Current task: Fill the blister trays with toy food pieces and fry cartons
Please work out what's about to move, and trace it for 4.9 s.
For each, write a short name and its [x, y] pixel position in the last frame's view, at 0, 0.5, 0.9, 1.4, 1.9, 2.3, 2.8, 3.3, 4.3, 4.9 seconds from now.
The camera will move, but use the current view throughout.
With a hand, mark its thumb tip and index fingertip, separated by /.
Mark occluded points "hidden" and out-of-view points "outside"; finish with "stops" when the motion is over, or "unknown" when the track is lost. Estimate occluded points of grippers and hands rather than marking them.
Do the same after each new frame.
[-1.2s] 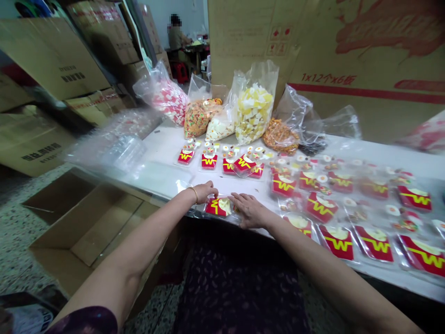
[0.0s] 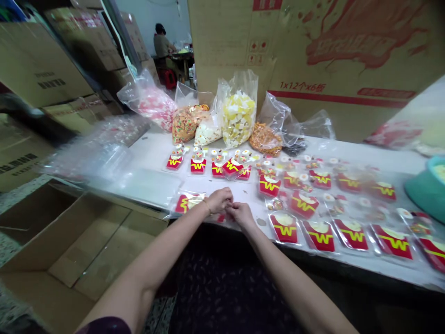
filled blister tray with red fry carton: [202, 206] [209, 210] [187, 165] stops
clear plastic sleeve: [203, 206] [212, 210] [189, 166] stops
filled blister tray with red fry carton: [236, 163] [236, 163] [236, 163] [234, 165] [223, 192] [228, 203] [232, 204] [228, 204] [215, 210] [215, 206]
clear plastic sleeve: hidden hidden hidden hidden [155, 192] [165, 198] [171, 205] [172, 210] [185, 209] [201, 206]
left hand: [228, 202]/[230, 205] [211, 225]/[219, 196] [186, 178]/[197, 158] [172, 179]/[170, 165] [162, 189]/[163, 187] [175, 190]/[176, 192] [200, 199]/[200, 202] [199, 195]/[200, 195] [211, 203]/[213, 206] [208, 203]/[210, 205]
right hand: [229, 206]/[229, 212] [243, 199]/[237, 198] [251, 171]/[232, 156] [246, 170]/[228, 157] [231, 202]/[217, 180] [226, 213]/[228, 188] [227, 215]/[232, 191] [225, 219]/[224, 193] [217, 222]/[214, 196] [235, 197]/[236, 192]

